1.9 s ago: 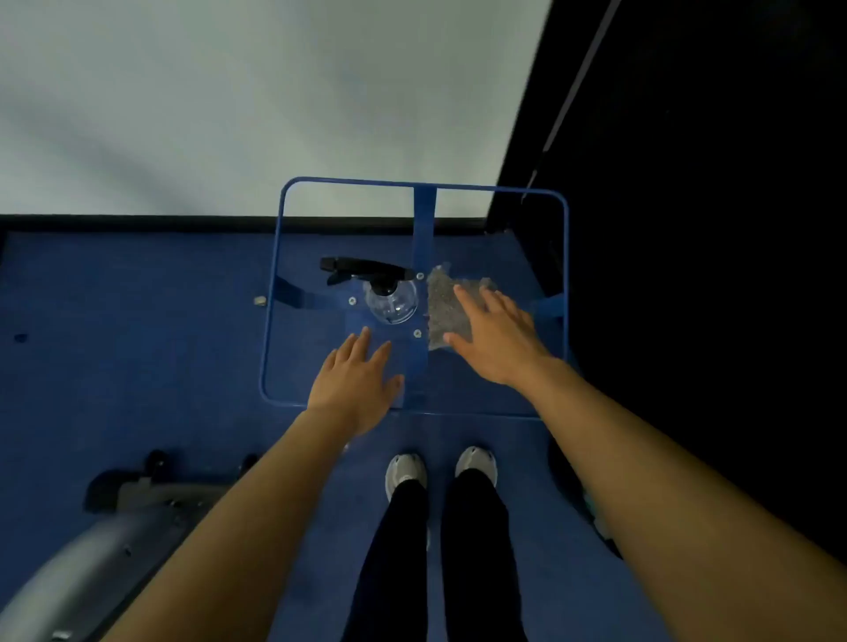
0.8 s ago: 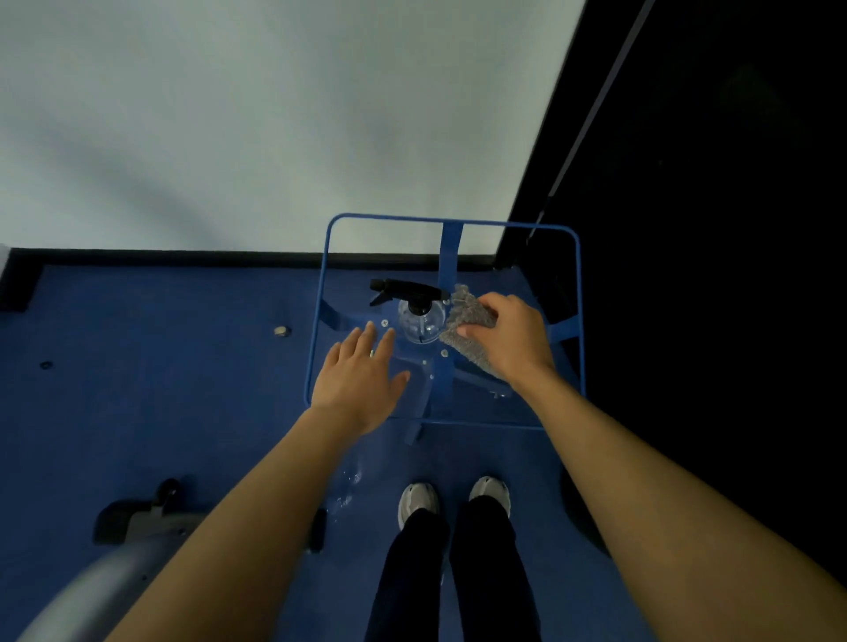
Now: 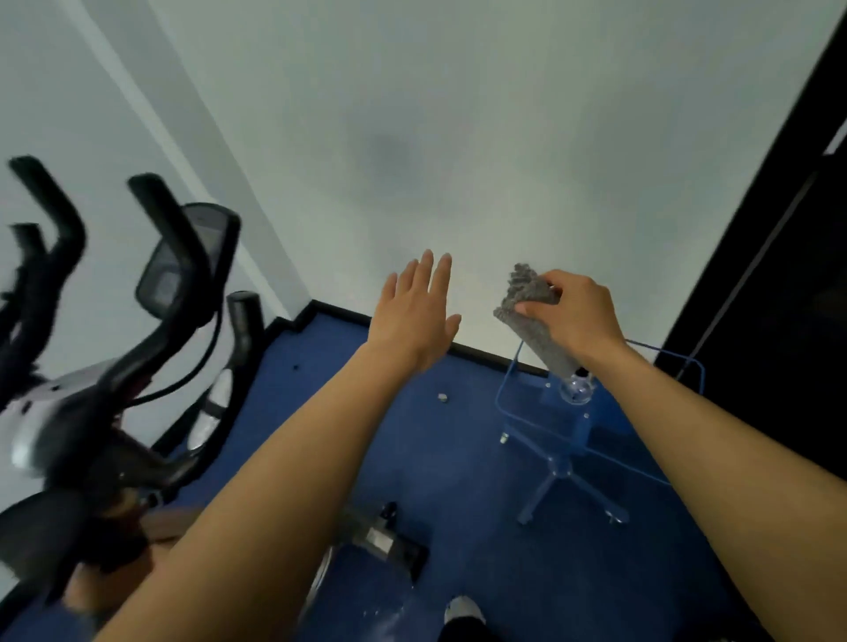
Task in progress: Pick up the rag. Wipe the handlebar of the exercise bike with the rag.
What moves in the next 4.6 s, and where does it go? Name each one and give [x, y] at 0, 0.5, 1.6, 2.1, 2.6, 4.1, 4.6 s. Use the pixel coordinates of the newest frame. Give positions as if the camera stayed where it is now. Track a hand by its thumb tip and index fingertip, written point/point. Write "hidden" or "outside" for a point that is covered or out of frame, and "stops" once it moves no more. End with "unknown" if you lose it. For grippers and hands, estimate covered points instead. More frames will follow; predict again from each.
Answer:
gray rag: [532, 315] [225, 267] [187, 282] [160, 251] [137, 241] [150, 256] [167, 274]
left hand: [457, 305]/[442, 244] [150, 260]/[125, 187] [146, 208]/[152, 157] [142, 191]/[155, 166] [139, 183]/[156, 167] [137, 202]/[152, 165] [148, 199]/[156, 169]
right hand: [514, 299]/[522, 290] [201, 252]/[221, 242] [165, 256]/[189, 242] [153, 233]/[175, 222] [133, 237]/[163, 196] [159, 243]/[155, 212] [173, 274]/[173, 250]

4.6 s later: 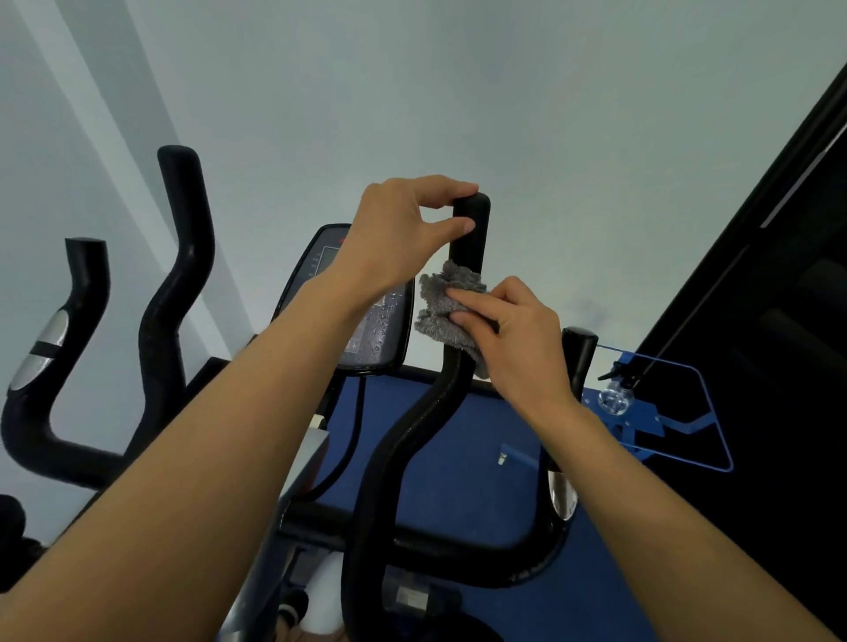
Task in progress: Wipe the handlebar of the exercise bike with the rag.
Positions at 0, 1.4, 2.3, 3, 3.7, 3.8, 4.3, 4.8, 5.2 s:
gray rag: [449, 310] [447, 386] [427, 419] [416, 421] [393, 487] [392, 483] [380, 500] [369, 508] [361, 545]
left hand: [468, 220]/[476, 185] [462, 308]/[451, 215] [462, 315]/[447, 216] [460, 319]/[444, 221] [448, 389]/[452, 333] [448, 391]/[451, 334] [450, 393]/[451, 336] [442, 394]/[449, 344] [410, 423]/[421, 389]
right hand: [456, 309]/[451, 280] [450, 366]/[447, 339] [425, 396]/[426, 371] [415, 399]/[415, 377] [390, 466]/[391, 420] [388, 462]/[390, 417] [380, 474]/[372, 442] [358, 501]/[355, 466] [359, 525]/[345, 482]

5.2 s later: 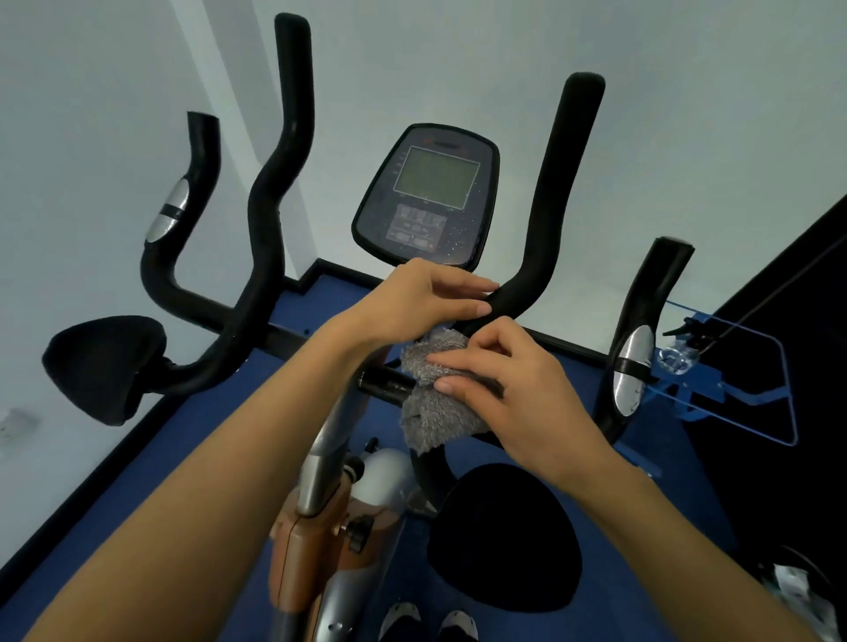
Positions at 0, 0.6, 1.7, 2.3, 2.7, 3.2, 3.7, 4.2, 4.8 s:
gray rag: [437, 394] [420, 438] [417, 451] [512, 402] [525, 522] [480, 510] [497, 520] [471, 566] [609, 453]
left hand: [487, 309]/[499, 282] [472, 322]/[485, 293] [472, 325]/[488, 289] [468, 345]/[478, 306] [437, 449]/[433, 378] [432, 448]/[427, 382] [434, 449]/[428, 382] [433, 447]/[426, 380] [440, 420]/[439, 359]
right hand: [437, 377]/[427, 343] [408, 445]/[392, 413] [411, 455]/[389, 423] [524, 387]/[519, 321] [524, 513]/[516, 457] [464, 520]/[471, 465] [482, 504]/[503, 443] [457, 581]/[464, 526] [622, 416]/[638, 365]

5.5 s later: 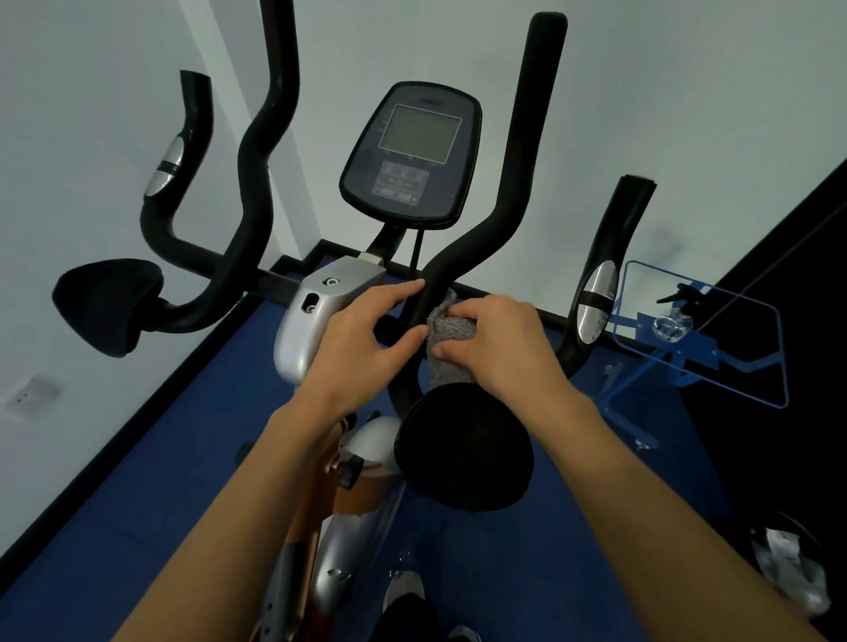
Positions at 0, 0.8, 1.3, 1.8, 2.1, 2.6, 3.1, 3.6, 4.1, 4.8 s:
gray rag: [450, 344] [489, 353] [534, 361] [546, 353] [570, 301] [586, 297] [600, 292] [588, 245] [594, 242] [605, 205]
left hand: [424, 326]/[421, 277] [436, 336]/[442, 273] [450, 342]/[457, 285] [485, 331]/[492, 280] [485, 337]/[492, 286] [484, 336]/[493, 286] [494, 316]/[501, 269] [505, 307]/[510, 261] stops
right hand: [429, 340]/[441, 299] [479, 360]/[479, 318] [525, 341]/[536, 298] [547, 350]/[555, 309] [576, 289]/[581, 254] [592, 281]/[604, 244] [608, 272]/[623, 235] [602, 233]/[589, 209] [608, 231]/[606, 197] [610, 180]/[621, 142]

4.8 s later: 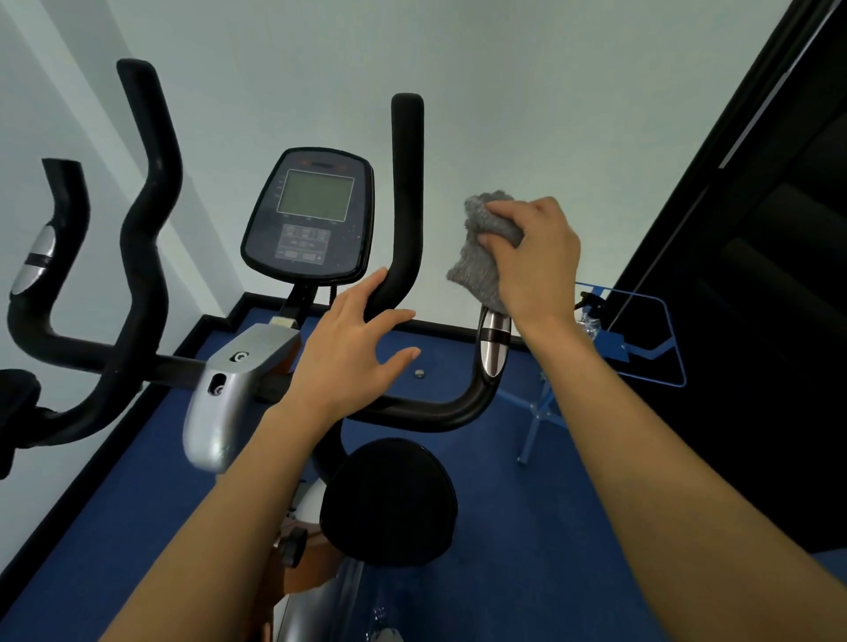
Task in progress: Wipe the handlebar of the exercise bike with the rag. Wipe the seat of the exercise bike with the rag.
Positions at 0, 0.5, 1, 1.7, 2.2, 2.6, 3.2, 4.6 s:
gray rag: [486, 252] [445, 261] [438, 270] [360, 558] hidden hidden hidden outside
left hand: [414, 349]/[411, 311] [399, 319]/[383, 262] [393, 313]/[376, 261] [305, 632]/[185, 538] unknown
right hand: [485, 230]/[488, 198] [441, 242]/[443, 211] [431, 249]/[436, 216] [322, 549]/[284, 464] unknown

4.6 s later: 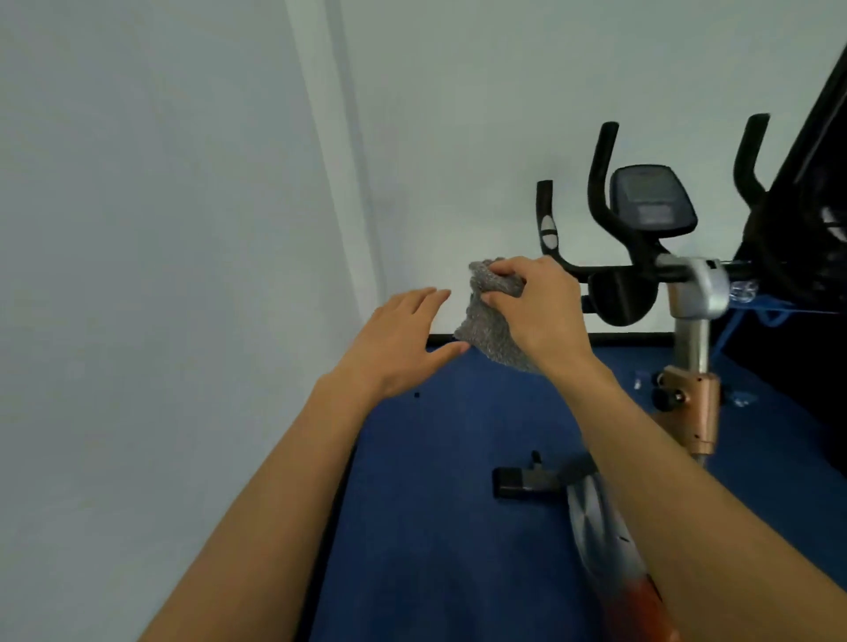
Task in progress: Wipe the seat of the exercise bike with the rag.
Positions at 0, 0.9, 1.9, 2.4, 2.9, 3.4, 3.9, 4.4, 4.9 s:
gray rag: [492, 315] [576, 225] [545, 221] [539, 213] [549, 232] [557, 236] [557, 265] [584, 260] [599, 271]
left hand: [468, 338]/[450, 281] [545, 197]/[546, 172] [539, 186]/[546, 182] [540, 188]/[545, 181] [545, 201]/[545, 178] [541, 225]/[541, 195] [550, 237]/[549, 215] [559, 244]/[557, 219] [563, 253]/[566, 226]
right hand: [487, 288]/[489, 262] [574, 209]/[580, 196] [544, 206]/[551, 213] [539, 198]/[549, 200] [547, 212]/[554, 222] [555, 222]/[562, 216] [548, 261]/[561, 256] [579, 252]/[584, 240] [604, 274]/[595, 258]

